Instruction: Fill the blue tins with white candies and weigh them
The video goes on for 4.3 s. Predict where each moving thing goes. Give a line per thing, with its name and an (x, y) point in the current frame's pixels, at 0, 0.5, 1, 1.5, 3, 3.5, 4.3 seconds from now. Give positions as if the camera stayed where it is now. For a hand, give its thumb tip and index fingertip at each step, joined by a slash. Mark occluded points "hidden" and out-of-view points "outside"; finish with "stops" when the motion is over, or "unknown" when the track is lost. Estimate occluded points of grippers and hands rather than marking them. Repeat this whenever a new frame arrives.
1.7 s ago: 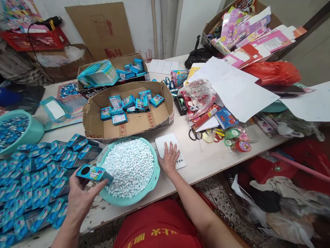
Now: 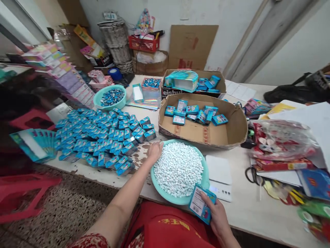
blue candy tin: (202, 203) (211, 198) (206, 197) (191, 175) (190, 166) (206, 178) (202, 177)
left hand: (162, 143)/(160, 143) (191, 158)/(186, 151) (188, 155)/(184, 156) (187, 148)/(187, 151) (190, 141)/(190, 145) (188, 149)/(187, 149) (190, 154)/(187, 155)
right hand: (202, 193)/(200, 189) (203, 199)/(207, 191) (198, 198)/(204, 192) (187, 175)/(191, 169) (184, 167)/(188, 162) (200, 178)/(205, 171) (197, 178)/(201, 172)

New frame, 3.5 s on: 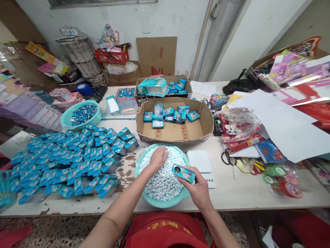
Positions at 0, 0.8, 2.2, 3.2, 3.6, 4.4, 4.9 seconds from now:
blue candy tin: (184, 174) (182, 174) (171, 165) (172, 164) (175, 164) (184, 165) (207, 156)
left hand: (168, 151)/(168, 150) (170, 155)/(168, 156) (164, 141)/(163, 148) (170, 142)/(168, 144) (166, 141)/(167, 142) (163, 150)/(163, 145) (165, 123)/(157, 119)
right hand: (179, 176)/(183, 167) (178, 176)/(181, 169) (167, 166)/(170, 159) (169, 167)/(172, 160) (172, 167)/(176, 159) (181, 168)/(186, 160) (205, 155)/(209, 153)

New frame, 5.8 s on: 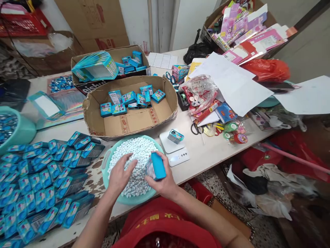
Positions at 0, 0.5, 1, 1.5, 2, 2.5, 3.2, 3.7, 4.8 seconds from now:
blue candy tin: (156, 167) (166, 183) (167, 172) (186, 184) (195, 163) (197, 161) (199, 166) (199, 166) (140, 164)
left hand: (138, 162)/(137, 156) (145, 159)/(142, 155) (138, 154)/(139, 155) (132, 149)/(132, 151) (125, 148)/(126, 150) (126, 146)/(125, 147) (128, 151)/(129, 153) unknown
right hand: (146, 178)/(154, 154) (159, 189)/(167, 161) (170, 165)/(165, 161) (189, 187)/(190, 180) (195, 165)/(200, 158) (193, 163)/(201, 156) (172, 161)/(169, 161) (150, 163)/(149, 156) (138, 167)/(136, 158)

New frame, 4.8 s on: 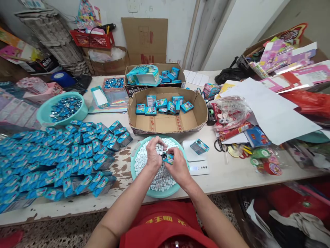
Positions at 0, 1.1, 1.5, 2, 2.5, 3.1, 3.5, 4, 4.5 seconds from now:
blue candy tin: (169, 158) (171, 154) (185, 160) (183, 160) (168, 159) (170, 154) (169, 153) (169, 152) (172, 153)
left hand: (160, 137)/(161, 143) (161, 133)/(163, 134) (171, 148)/(169, 146) (166, 145)/(164, 150) (159, 139)/(160, 144) (162, 132)/(163, 141) (165, 134)/(165, 139) (167, 139)/(168, 137) (163, 137)/(165, 135)
right hand: (167, 160)/(168, 151) (169, 157)/(174, 146) (181, 162)/(186, 153) (179, 162)/(182, 154) (166, 161)/(166, 149) (166, 156)/(168, 143) (166, 155)/(169, 142) (165, 152)/(170, 139) (167, 153)/(172, 141)

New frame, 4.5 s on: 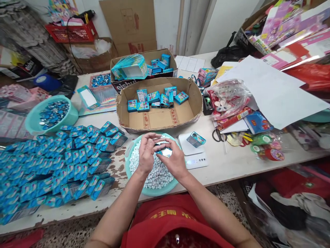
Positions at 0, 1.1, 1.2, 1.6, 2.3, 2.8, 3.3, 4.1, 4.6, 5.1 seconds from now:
blue candy tin: (196, 140) (196, 140) (196, 140) (196, 140) (196, 140) (196, 140) (192, 130) (172, 157) stops
blue candy tin: (164, 152) (163, 160) (161, 160) (160, 158) (165, 159) (223, 170) (205, 148) (193, 143) stops
left hand: (149, 138)/(153, 135) (148, 140)/(148, 145) (148, 140)/(147, 145) (151, 136)/(150, 143) (147, 132)/(147, 137) (163, 147)/(163, 147) (191, 134)/(191, 128) (152, 141)/(162, 145) (154, 144)/(159, 147) (161, 149)/(161, 147)
right hand: (158, 152)/(163, 139) (161, 162)/(161, 150) (159, 161)/(158, 149) (157, 160)/(157, 146) (163, 163)/(164, 151) (219, 166)/(226, 163) (202, 147)/(207, 141) (170, 162)/(173, 152) (174, 162)/(179, 152) (174, 162)/(180, 152)

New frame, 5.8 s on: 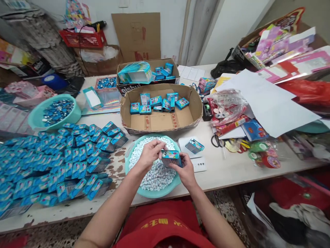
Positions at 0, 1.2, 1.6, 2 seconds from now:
blue candy tin: (171, 157) (117, 158) (112, 160) (112, 160)
blue candy tin: (194, 146) (196, 147) (169, 154) (168, 158)
left hand: (168, 143)/(167, 147) (118, 158)/(110, 155) (156, 138)/(165, 141) (158, 146)/(163, 147)
right hand: (171, 163)/(178, 155) (195, 149)/(200, 146) (171, 159)/(170, 149) (170, 161)/(172, 153)

